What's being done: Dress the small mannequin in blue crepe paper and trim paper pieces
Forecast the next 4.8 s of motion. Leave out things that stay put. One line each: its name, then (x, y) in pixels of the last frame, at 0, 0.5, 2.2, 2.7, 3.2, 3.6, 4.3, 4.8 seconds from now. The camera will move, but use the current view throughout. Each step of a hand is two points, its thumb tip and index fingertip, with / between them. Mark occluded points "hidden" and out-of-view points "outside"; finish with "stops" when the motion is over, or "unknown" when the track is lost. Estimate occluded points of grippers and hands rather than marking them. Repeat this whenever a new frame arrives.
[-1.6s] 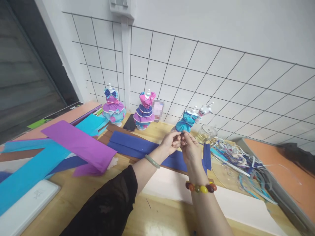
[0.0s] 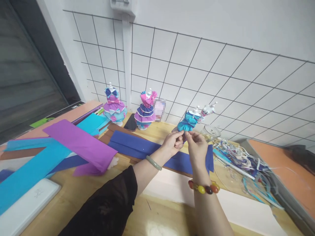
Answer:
white paper flower: (114, 161) (114, 161) hidden (114, 157) (177, 139) (197, 143) (194, 141) (188, 139)
right hand: (187, 132)/(188, 133) (186, 131)/(187, 132) (117, 163)/(118, 164) (119, 157)/(120, 159) (181, 143)/(182, 145) (197, 149)/(198, 151) (200, 144)/(198, 140) (192, 140)/(193, 141)

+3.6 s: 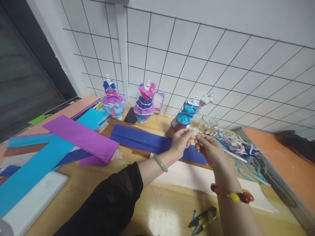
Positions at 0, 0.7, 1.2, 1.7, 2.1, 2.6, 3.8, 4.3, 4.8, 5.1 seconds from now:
white paper flower: (195, 132) (192, 130) (187, 128) (182, 123) (181, 122) (182, 120) stops
left hand: (193, 129)/(191, 135) (193, 130)/(189, 135) (183, 124)/(183, 129) (180, 122)/(181, 126) (181, 123)/(181, 126) (177, 119)/(182, 124) (176, 119)/(183, 124) (174, 121)/(183, 126) (180, 129)/(180, 131) (184, 133)/(183, 139)
right hand: (196, 136)/(196, 139) (198, 132)/(197, 129) (191, 129)/(191, 130) (185, 123)/(185, 124) (183, 122)/(185, 123) (183, 120)/(186, 123) (193, 119)/(193, 126) (220, 116)/(214, 122) (214, 129)/(213, 134) (234, 129)/(235, 151)

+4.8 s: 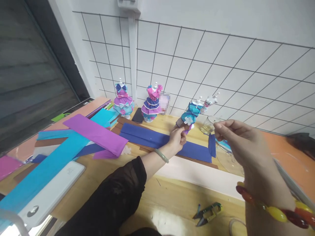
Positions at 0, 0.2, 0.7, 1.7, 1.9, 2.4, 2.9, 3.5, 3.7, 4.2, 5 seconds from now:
thin roll of double-sided tape: (239, 229) (239, 229) (239, 229) outside outside (254, 230) (259, 233) (265, 229) (269, 229) (267, 218) (218, 174)
left hand: (186, 128)/(185, 130) (189, 132)/(188, 137) (200, 163)/(198, 163) (209, 198)/(208, 201) (210, 197)/(210, 201) (212, 201)/(212, 200) (205, 193)/(205, 197) (204, 191)/(204, 194) (201, 182)/(201, 185) (216, 187)/(221, 185) (210, 190)/(208, 186)
right hand: (216, 125)/(216, 130) (233, 124)/(235, 144) unknown

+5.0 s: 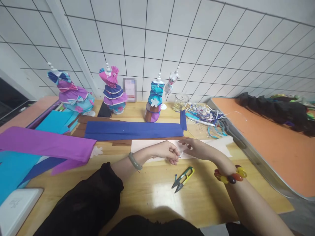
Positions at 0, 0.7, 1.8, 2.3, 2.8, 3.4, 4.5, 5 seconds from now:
yellow thread snips: (183, 178) (183, 178) (183, 178) (183, 178) (183, 178) (183, 178) (190, 164) (190, 164)
thin roll of double-sided tape: (184, 147) (192, 147) (196, 154) stops
left hand: (181, 162)/(180, 158) (177, 164)/(178, 162) (184, 160)/(183, 162) (184, 161)/(186, 157) (186, 161)/(186, 162) (186, 157)/(182, 161) (182, 158)/(185, 155) (183, 161)/(185, 158)
right hand: (187, 151)/(179, 144) (193, 154)/(187, 141) (184, 161)/(181, 161) (187, 160)/(185, 162) (187, 159)/(185, 161) (192, 159)/(187, 159) (193, 168)/(186, 169) (192, 167)/(187, 170)

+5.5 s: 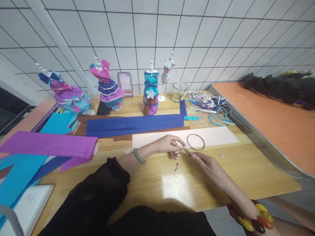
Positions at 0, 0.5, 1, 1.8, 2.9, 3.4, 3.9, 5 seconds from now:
yellow thread snips: (189, 152) (190, 152) (190, 152) (190, 153) (191, 154) (190, 154) (193, 155) (191, 174)
right hand: (192, 156)/(189, 161) (194, 157)/(189, 161) (193, 156)/(190, 162) (193, 157)/(190, 162) (194, 159)/(191, 164) (192, 158)/(189, 163) (196, 161)/(192, 165) (188, 147)/(187, 145)

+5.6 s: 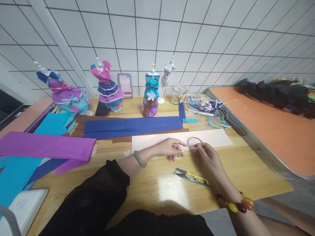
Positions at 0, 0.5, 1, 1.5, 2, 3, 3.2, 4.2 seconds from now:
thin roll of double-sided tape: (195, 144) (195, 146) (195, 146) (202, 149) (186, 162) stops
small white tape piece: (178, 158) hidden hidden hidden (184, 134) (176, 125) (174, 122) (173, 117)
left hand: (183, 154)/(188, 148) (182, 157)/(185, 158) (180, 159)/(182, 161) (182, 165)/(180, 164) (185, 137)/(187, 134) (173, 127)/(173, 131) (170, 123)/(173, 126) (173, 116)/(175, 120)
right hand: (198, 146)/(196, 148) (201, 145)/(198, 147) (193, 145)/(198, 132) (203, 140)/(211, 130) (189, 145)/(186, 136) (182, 131)/(176, 128) (180, 129)/(176, 122) (177, 118)/(175, 118)

